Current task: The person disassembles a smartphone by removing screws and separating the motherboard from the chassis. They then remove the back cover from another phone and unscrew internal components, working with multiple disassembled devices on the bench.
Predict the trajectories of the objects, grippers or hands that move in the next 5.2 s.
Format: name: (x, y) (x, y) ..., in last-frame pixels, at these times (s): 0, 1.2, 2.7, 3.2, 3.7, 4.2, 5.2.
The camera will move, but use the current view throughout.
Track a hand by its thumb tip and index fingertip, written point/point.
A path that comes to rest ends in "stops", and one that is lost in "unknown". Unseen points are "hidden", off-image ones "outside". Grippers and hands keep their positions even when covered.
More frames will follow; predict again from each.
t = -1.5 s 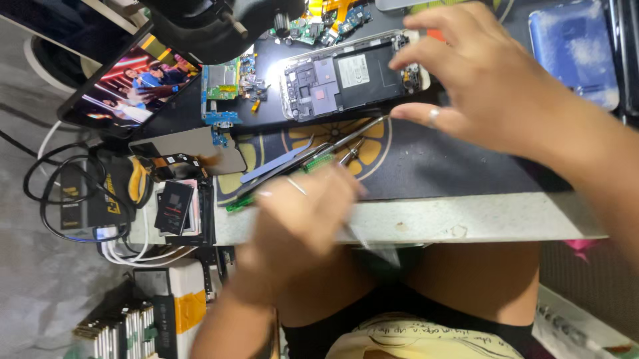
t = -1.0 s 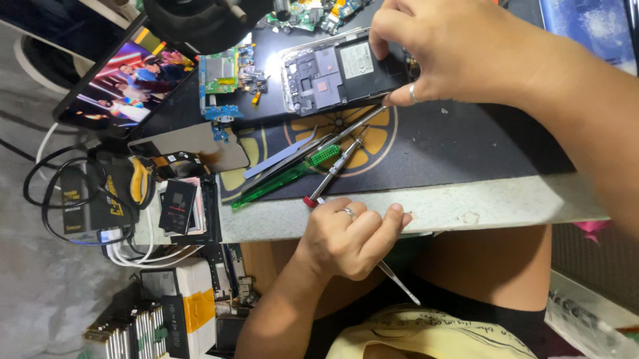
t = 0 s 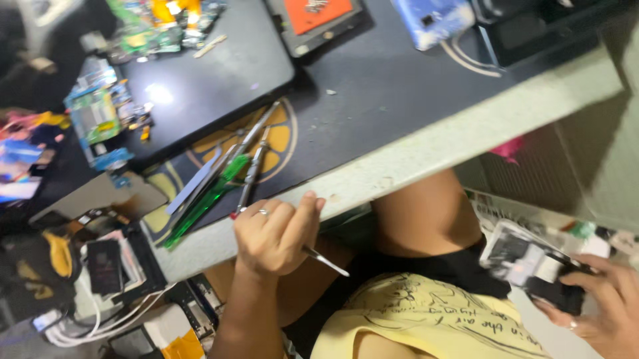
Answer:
black smartphone body: (431, 15) (431, 15) (295, 37) (305, 1) (331, 25) outside outside
worn blue back cover with white inside: (431, 15) (431, 15) (280, 29) outside (322, 19) outside outside
flat metal pry tool: (306, 250) (307, 249) (267, 140) (270, 127) (302, 144) (182, 201) (246, 183)
left hand: (316, 195)/(311, 192) (315, 198)/(307, 194) (288, 96)/(266, 81) (290, 72)/(269, 61) (322, 91)/(288, 63) (191, 215)/(256, 80) (297, 86)/(285, 73)
right hand: (531, 294)/(558, 269) (475, 188)/(489, 192) outside (321, 21)/outside (331, 67)/outside (337, 20)/outside (338, 36)/outside

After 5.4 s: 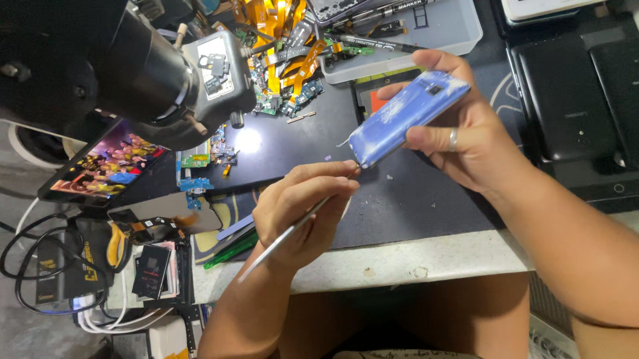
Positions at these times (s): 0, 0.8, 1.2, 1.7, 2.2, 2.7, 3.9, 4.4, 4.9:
black smartphone body: (409, 120) (409, 119) (410, 112) (401, 125) (398, 132) (403, 132) (411, 92) (391, 143) (386, 162)
worn blue back cover with white inside: (407, 117) (407, 116) (408, 110) (399, 122) (395, 129) (400, 129) (411, 92) (391, 146) (385, 167)
flat metal pry tool: (295, 227) (292, 227) (300, 231) (308, 242) (307, 243) (293, 228) (293, 175) (268, 156) (303, 179)
left hand: (350, 183)/(342, 178) (351, 182)/(334, 170) (359, 184)/(341, 179) (369, 196)/(350, 193) (372, 202)/(351, 197) (362, 196)/(345, 193) (357, 172)/(345, 168) (331, 159)/(316, 154) (344, 162)/(331, 154)
right hand: (412, 135)/(419, 59) (432, 120)/(418, 56) (436, 106)/(420, 61) (428, 117)/(406, 74) (423, 121)/(398, 84) (421, 129)/(411, 78) (419, 120)/(440, 61) (468, 84)/(403, 128) (397, 154)/(357, 143)

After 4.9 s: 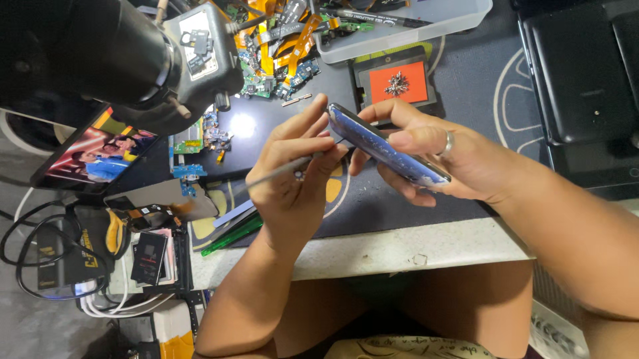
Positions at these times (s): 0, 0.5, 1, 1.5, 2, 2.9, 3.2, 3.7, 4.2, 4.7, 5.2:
black smartphone body: (387, 145) (388, 139) (411, 97) (418, 94) (445, 90) (444, 105) (452, 104) (411, 92) (409, 96) stops
worn blue back cover with white inside: (385, 150) (386, 139) (405, 97) (412, 91) (439, 87) (438, 100) (447, 99) (405, 88) (404, 93) (397, 89) (400, 89)
flat metal pry tool: (298, 164) (297, 199) (354, 230) (351, 237) (354, 257) (347, 260) (362, 298) (330, 287) (325, 284) (336, 246) (322, 234)
left hand: (341, 145)/(327, 136) (332, 142)/(317, 142) (398, 192)/(384, 186) (400, 190)/(380, 193) (386, 202)/(378, 190) (383, 189)/(368, 208) (376, 190)/(362, 224) (370, 181)/(344, 227) (383, 193)/(360, 212) (374, 179)/(368, 184) (373, 173)/(355, 179)
right hand: (398, 136)/(356, 124) (395, 126)/(363, 102) (422, 99)/(396, 54) (426, 97)/(416, 52) (419, 137)/(473, 55) (410, 143)/(475, 78) (407, 147)/(481, 78) (400, 146)/(441, 41) (390, 163)/(431, 29) (402, 129)/(420, 35) (390, 137)/(431, 36)

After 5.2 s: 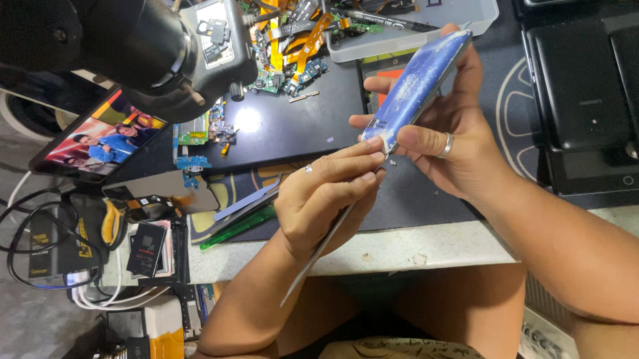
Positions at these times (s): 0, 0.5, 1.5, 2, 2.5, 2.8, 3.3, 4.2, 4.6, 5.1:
black smartphone body: (419, 94) (437, 103) (440, 95) (419, 100) (422, 98) (423, 99) (432, 106) (394, 115) (452, 73) (414, 106)
worn blue back cover with white inside: (414, 89) (432, 97) (432, 89) (412, 97) (415, 94) (417, 94) (421, 102) (348, 96) (330, 107) (325, 135)
flat metal pry tool: (334, 227) (363, 245) (328, 223) (338, 225) (343, 228) (349, 230) (329, 223) (291, 232) (246, 191) (296, 174)
left hand: (386, 169)/(370, 174) (378, 171)/(376, 177) (377, 161)/(364, 164) (382, 158)/(370, 165) (371, 160)/(362, 170) (370, 164)/(366, 164) (364, 156)/(355, 168) (314, 137)/(303, 150) (297, 129)/(285, 129) (288, 136)/(284, 129)
right hand: (403, 134)/(447, 39) (388, 143)/(478, 58) (389, 146)/(490, 54) (407, 137)/(442, 45) (414, 128)/(438, 40) (415, 131)/(441, 35) (413, 152)/(466, 38) (421, 153)/(387, 57) (459, 74)/(440, 29) (414, 110)/(398, 75)

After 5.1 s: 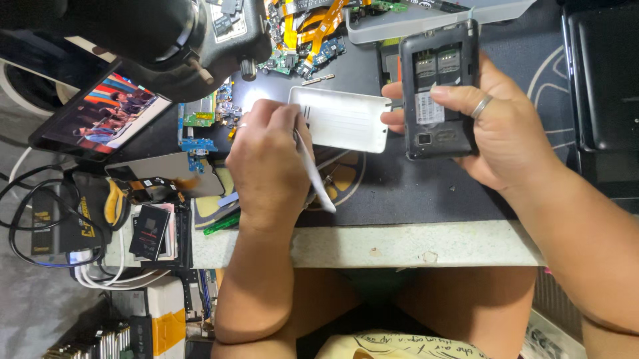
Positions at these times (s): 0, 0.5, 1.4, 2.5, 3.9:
black smartphone body: (439, 92) (433, 95) (402, 151) (394, 185) (393, 194)
worn blue back cover with white inside: (339, 120) (333, 118) (313, 110) stops
flat metal pry tool: (307, 160) (346, 173) (340, 190) (328, 183) (309, 144)
left hand: (300, 119)/(296, 111) (339, 134)/(335, 126) (355, 129)/(347, 84) (361, 149)/(357, 140) (362, 157)/(345, 150)
right hand: (439, 95)/(423, 57) (439, 97)/(417, 55) (479, 79)/(359, 117) (439, 129)/(360, 169) (436, 168)/(360, 179)

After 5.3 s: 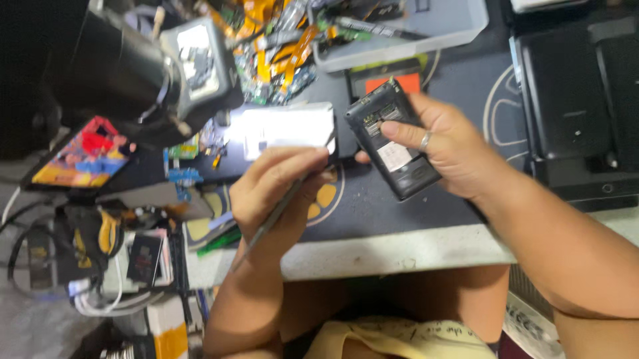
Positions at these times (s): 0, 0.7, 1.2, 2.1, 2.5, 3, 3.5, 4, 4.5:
black smartphone body: (393, 140) (423, 167) (378, 210) (376, 212) (376, 212) (371, 212) (368, 215) (365, 214) (371, 212)
flat metal pry tool: (283, 204) (299, 246) hidden hidden hidden (196, 262) stops
silver screwdriver with red cap: hidden (285, 212) (285, 212) (285, 212) (290, 217) (275, 230) (286, 224) (283, 226) (282, 221)
left hand: (332, 170)/(319, 149) (298, 254)/(297, 243) (246, 250)/(243, 237) (264, 240)/(254, 233) (269, 239)/(267, 225) (279, 235)/(258, 232) (297, 225)/(266, 216) (295, 234)/(233, 237) (298, 221)/(233, 227)
right hand: (385, 126)/(369, 111) (405, 157)/(398, 123) (358, 202)/(353, 184) (357, 182)/(373, 179) (349, 191)/(337, 171) (344, 202)/(331, 183) (340, 214)/(325, 193) (347, 216)/(336, 210) (358, 198)/(353, 197)

